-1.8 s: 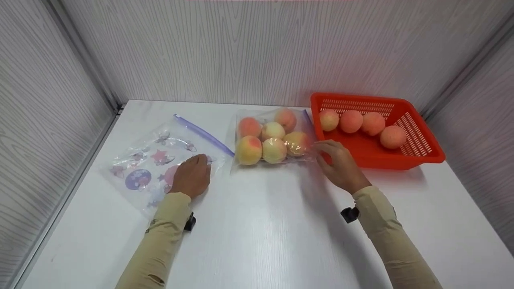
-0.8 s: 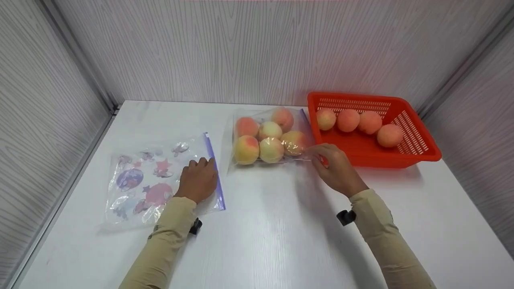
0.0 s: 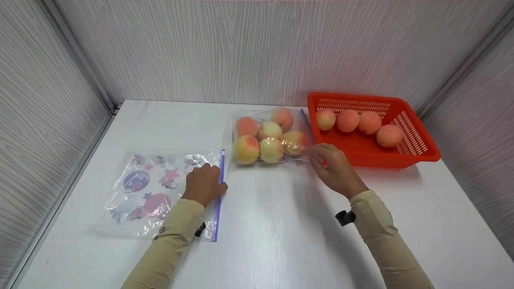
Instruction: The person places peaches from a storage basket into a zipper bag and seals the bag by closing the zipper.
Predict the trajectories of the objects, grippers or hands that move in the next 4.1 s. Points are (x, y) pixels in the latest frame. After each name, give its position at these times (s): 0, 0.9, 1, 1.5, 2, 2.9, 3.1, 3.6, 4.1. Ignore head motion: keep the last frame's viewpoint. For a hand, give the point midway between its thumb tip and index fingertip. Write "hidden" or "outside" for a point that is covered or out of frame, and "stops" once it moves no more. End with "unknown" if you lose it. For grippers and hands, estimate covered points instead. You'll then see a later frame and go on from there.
clear zipper bag with cartoon print: (166, 193) (173, 206) (176, 208) (196, 210) (211, 210) (226, 213) (228, 214) (234, 209) (239, 209)
left hand: (216, 178) (225, 191) (227, 193) (247, 201) (260, 203) (278, 185) (280, 187) (278, 174) (283, 174)
right hand: (301, 152) (298, 153) (297, 154) (291, 159) (284, 177) (275, 188) (277, 187) (278, 175) (279, 179)

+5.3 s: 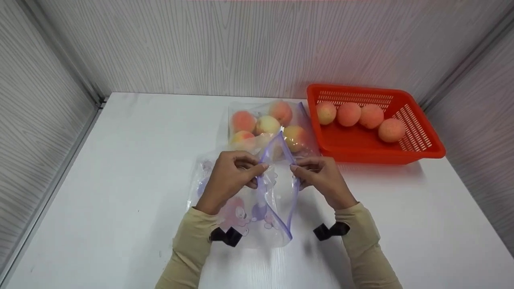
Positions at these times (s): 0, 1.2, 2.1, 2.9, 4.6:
clear zipper bag with cartoon print: (247, 197) (264, 191) (262, 192) (258, 193) (251, 191)
left hand: (262, 163) (252, 157) (252, 160) (251, 161) (247, 159)
right hand: (288, 164) (307, 157) (303, 161) (304, 157) unknown

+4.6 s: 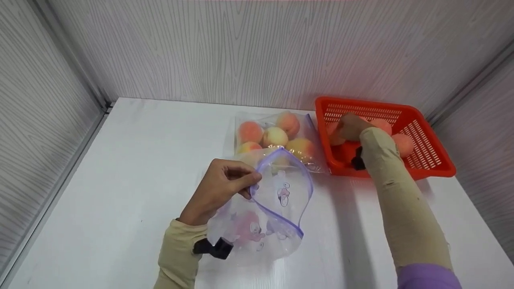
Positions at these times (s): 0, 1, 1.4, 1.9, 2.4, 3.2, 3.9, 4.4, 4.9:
clear zipper bag with cartoon print: (261, 207) (259, 205) (257, 206) (262, 208) (264, 207) (254, 209) (250, 207) (261, 195) (264, 191)
pale yellow peach: hidden (341, 148) (348, 132) (337, 145) (330, 154) (281, 195) (221, 222) (235, 213) (237, 214)
left hand: (257, 174) (256, 172) (257, 171) (261, 172) (263, 171) (265, 172) (260, 165) (238, 158) (239, 164)

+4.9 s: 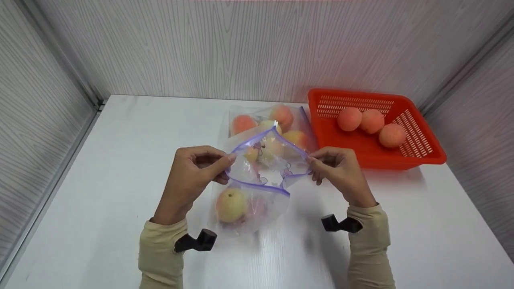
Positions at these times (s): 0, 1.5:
left hand: (231, 156) (241, 152)
right hand: (304, 156) (354, 97)

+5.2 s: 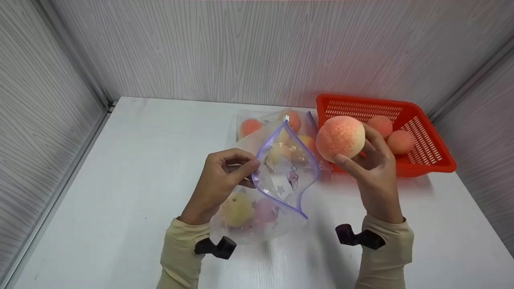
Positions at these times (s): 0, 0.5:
pink and yellow peach: (341, 139) (325, 146)
right hand: (342, 135) (328, 142)

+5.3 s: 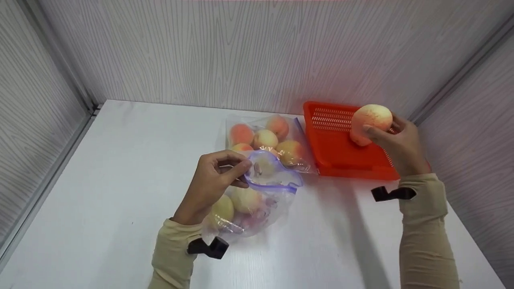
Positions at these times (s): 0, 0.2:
pink and yellow peach: (372, 123) (360, 123)
right hand: (368, 115) (356, 116)

